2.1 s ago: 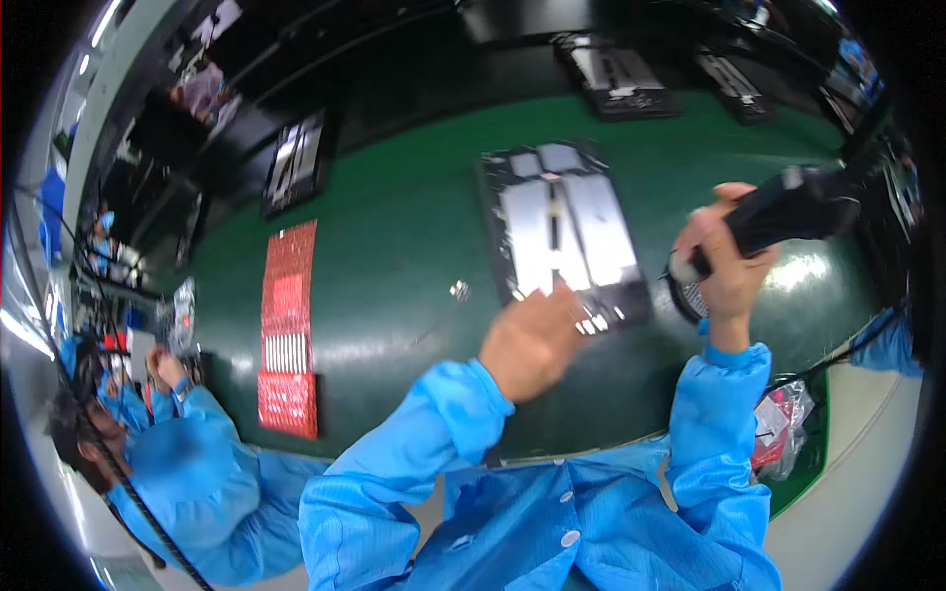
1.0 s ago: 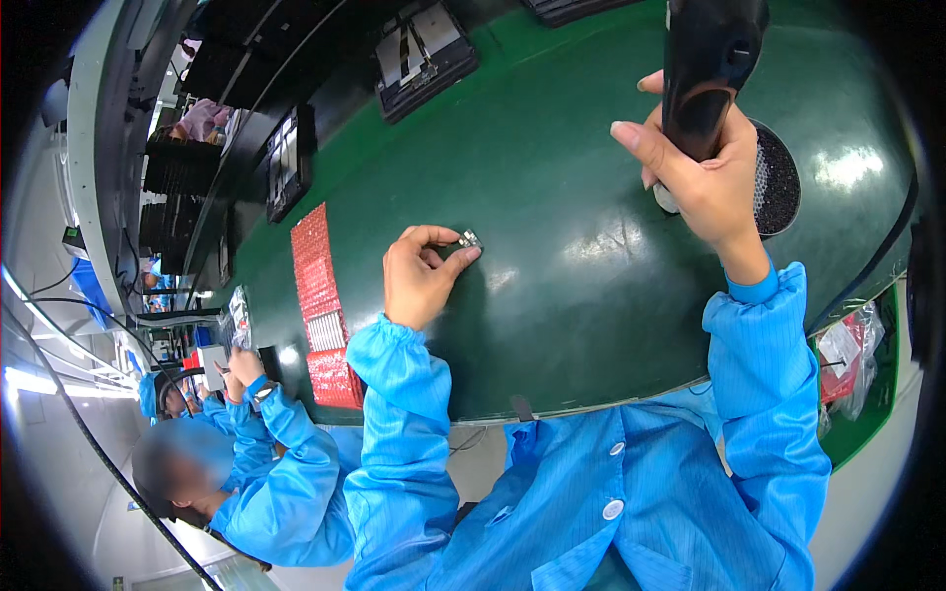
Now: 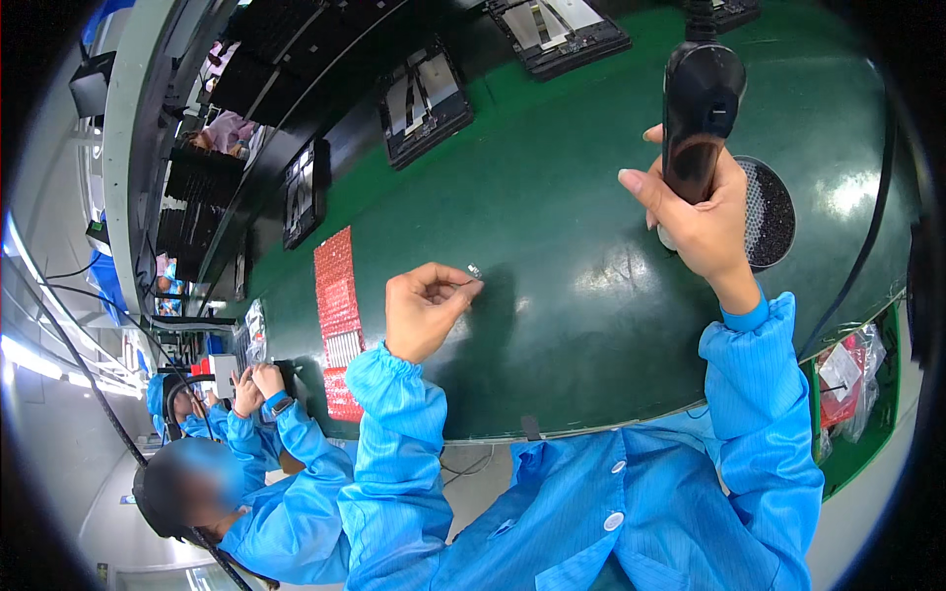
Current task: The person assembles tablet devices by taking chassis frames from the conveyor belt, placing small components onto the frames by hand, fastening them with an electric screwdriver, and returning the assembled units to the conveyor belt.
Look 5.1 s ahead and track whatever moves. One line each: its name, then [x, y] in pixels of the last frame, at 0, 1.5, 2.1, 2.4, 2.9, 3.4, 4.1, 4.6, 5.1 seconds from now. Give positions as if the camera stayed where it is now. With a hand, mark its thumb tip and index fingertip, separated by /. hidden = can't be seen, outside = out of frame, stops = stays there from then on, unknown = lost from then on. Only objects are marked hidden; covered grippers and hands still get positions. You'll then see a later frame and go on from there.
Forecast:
black electric screwdriver: [698, 126] [643, 149] [654, 137] [790, 99] [827, 113] [808, 109] [822, 147] [610, 106] [533, 106]
tablet chassis frame: [559, 30] [547, 24] [544, 41] [609, 150] [630, 256] [638, 249] [623, 264] stops
small metal component with thin wire: [476, 285] hidden hidden hidden hidden hidden [548, 249] [561, 232] [561, 233]
left hand: [468, 284]/[467, 278] [498, 105]/[504, 74] [502, 102]/[501, 71] [546, 238]/[560, 191] [625, 390]/[632, 354] [620, 379]/[629, 369] [545, 252]/[543, 249] [556, 228]/[545, 227] [558, 234]/[553, 236]
right hand: [627, 180]/[649, 152] [627, 194]/[639, 152] [618, 204]/[655, 151] [705, 140]/[730, 120] [754, 123]/[775, 110] [736, 129]/[758, 116] [730, 152]/[754, 109] [516, 172]/[530, 123] [475, 183]/[485, 147]

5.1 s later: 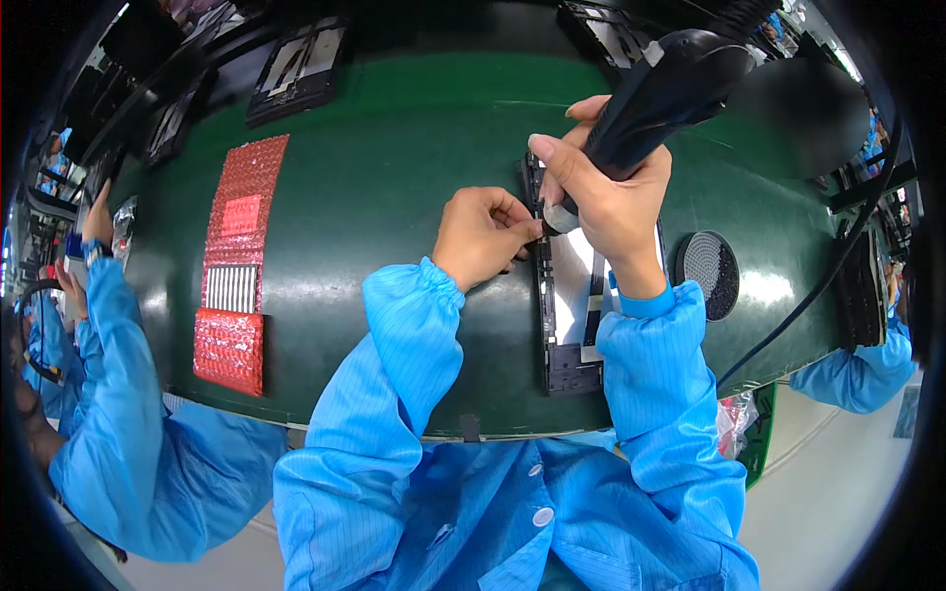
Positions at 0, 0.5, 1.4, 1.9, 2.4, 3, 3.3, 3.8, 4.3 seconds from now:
black electric screwdriver: [650, 115] [644, 136] [794, 212] [785, 208] [729, 138] [676, 123] [668, 131] [797, 208] [781, 234]
tablet chassis frame: [591, 273] [591, 273] [591, 273] [591, 273] [591, 273] [591, 273] [591, 273] [602, 270] [456, 145]
left hand: [537, 229]/[528, 229] [537, 230]/[530, 228] [523, 228]/[507, 233] [518, 231]/[506, 235] [538, 245]/[536, 249] [542, 247]/[537, 250] [544, 255]/[541, 253] [603, 391]/[611, 347] [498, 236]/[470, 211]
right hand: [540, 143]/[568, 116] [529, 167]/[555, 143] [739, 196]/[754, 194] [727, 189]/[743, 188] [610, 153]/[639, 124] [564, 146]/[589, 124] [550, 166]/[577, 141] [740, 168]/[764, 149] [716, 213]/[742, 200]

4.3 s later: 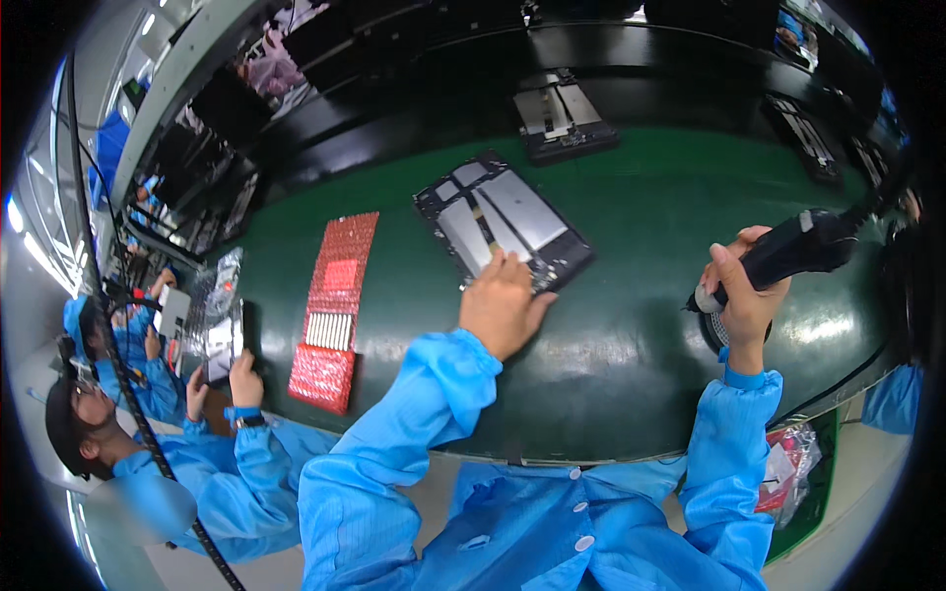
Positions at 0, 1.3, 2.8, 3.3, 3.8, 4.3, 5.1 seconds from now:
black electric screwdriver: [783, 254] [742, 271] [717, 259] [720, 259] [724, 260] [700, 265] [817, 244]
tablet chassis frame: [503, 225] [394, 149] stops
tablet chassis frame: [562, 118] [562, 118] [562, 118] [562, 118] [562, 118] [493, 122] [637, 254]
small metal component with thin wire: hidden [465, 304] [470, 245] [475, 229] [449, 212] hidden hidden
left hand: [550, 296]/[525, 276] [469, 303]/[458, 293] [468, 247]/[465, 243] [474, 230]/[476, 226] [448, 215]/[450, 204] [434, 186]/[443, 153] [538, 334]/[569, 289]
right hand: [719, 250]/[743, 232] [677, 280]/[699, 256] [659, 274]/[678, 253] [661, 278]/[676, 256] [662, 279]/[676, 259] [652, 286]/[667, 270] [743, 247]/[758, 241]

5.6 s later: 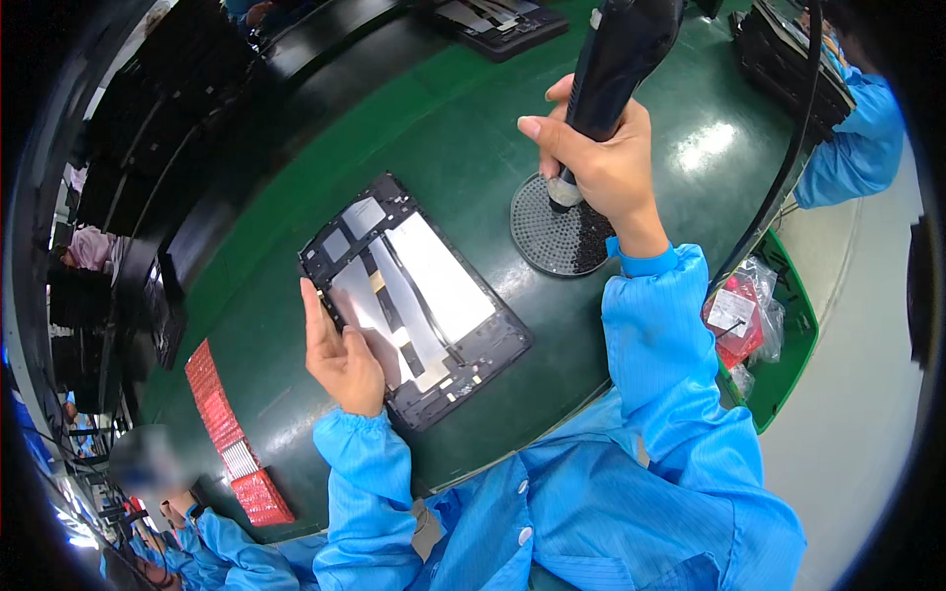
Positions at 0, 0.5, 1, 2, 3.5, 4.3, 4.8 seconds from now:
black electric screwdriver: [613, 74] [597, 77] [596, 79] [265, 191] [279, 207] [538, 84] [570, 94]
tablet chassis frame: [415, 300] [440, 306] stops
small metal component with thin wire: hidden [353, 303] [334, 318] [362, 314] [370, 303] hidden hidden
left hand: [349, 330]/[306, 283] [348, 320]/[338, 299] [337, 327]/[326, 315] [357, 320]/[359, 316] [362, 303]/[364, 302] [357, 307]/[355, 312] [365, 317]/[360, 320]
right hand: [527, 124]/[553, 99] [518, 128]/[544, 105] [518, 129]/[542, 105] [248, 287]/[231, 227] [265, 291]/[264, 258] [406, 204]/[425, 157] [486, 155]/[507, 124]

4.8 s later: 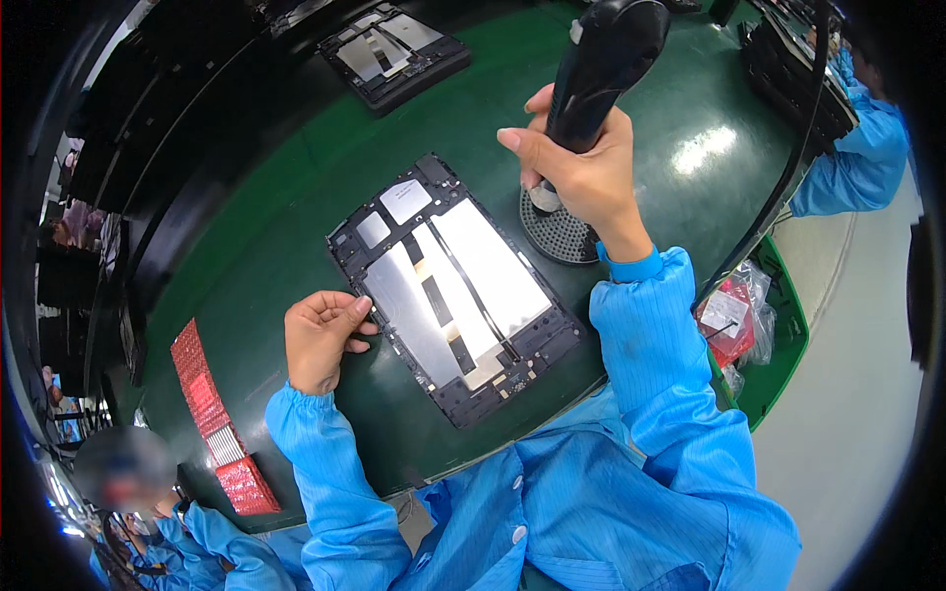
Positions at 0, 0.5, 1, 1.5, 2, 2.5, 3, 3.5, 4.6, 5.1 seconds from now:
black electric screwdriver: [596, 86] [619, 87] [286, 166] [296, 162] [300, 167] [360, 95] [537, 165] [509, 186] [375, 202] [398, 202]
tablet chassis frame: [454, 290] [454, 290] [454, 290] [454, 290] [454, 290] [456, 284] [269, 292] [194, 233] stops
left hand: [365, 300]/[359, 304] [364, 293]/[367, 300] [367, 284]/[369, 281] [371, 281]/[371, 280] [368, 284]/[372, 283] [524, 401]/[506, 375] [339, 355]/[310, 335] [217, 332]/[208, 302] [730, 399]/[776, 372] [240, 302]/[228, 297]
right hand: [508, 138]/[531, 109] [501, 133]/[526, 102] [262, 265]/[263, 220] [272, 255]/[275, 218] [277, 259]/[278, 227] [299, 175]/[308, 132] [435, 240]/[452, 189] [427, 263]/[438, 217] [374, 265]/[402, 232] [381, 259]/[393, 227]

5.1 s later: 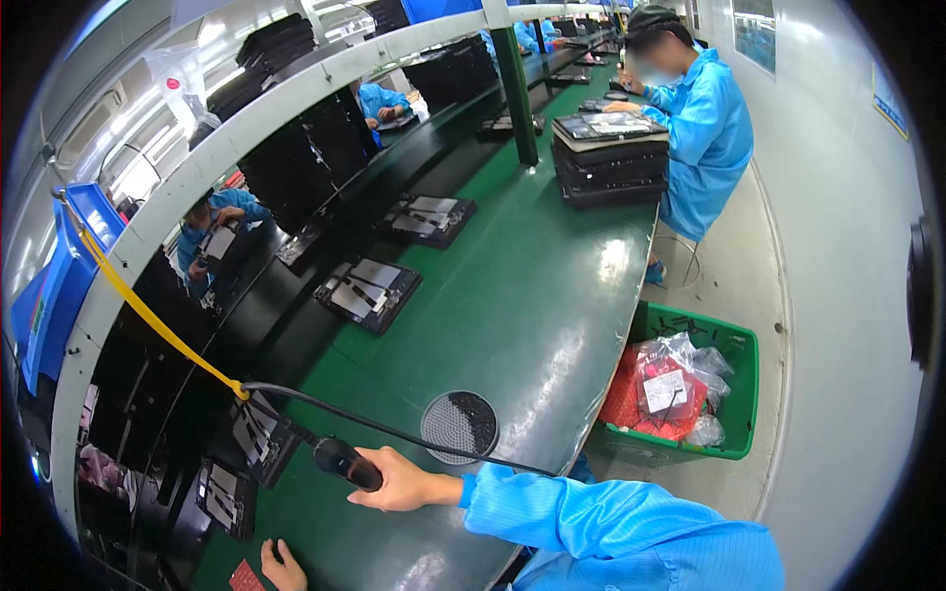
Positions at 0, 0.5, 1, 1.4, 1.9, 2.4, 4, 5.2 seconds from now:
black electric screwdriver: [349, 464] [377, 447] [478, 296] [471, 290] [476, 286] [493, 272] [491, 319] [482, 325]
tablet chassis frame: [266, 436] [266, 436] [266, 436] [250, 444] [281, 473] [361, 499] stops
panel of small circuit boards: outside outside outside outside outside outside outside [342, 589]
left hand: [279, 541]/[268, 539] [257, 519]/[248, 524] [377, 503]/[343, 482] [265, 489]/[251, 452] [312, 514]/[294, 487] outside outside [345, 588]/[332, 577]
right hand: [352, 497]/[352, 478] [366, 498]/[370, 478] [439, 334]/[450, 317] [451, 319]/[465, 307] [453, 314]/[461, 299] [482, 293]/[472, 288] [455, 330]/[456, 309] [445, 337]/[450, 316]

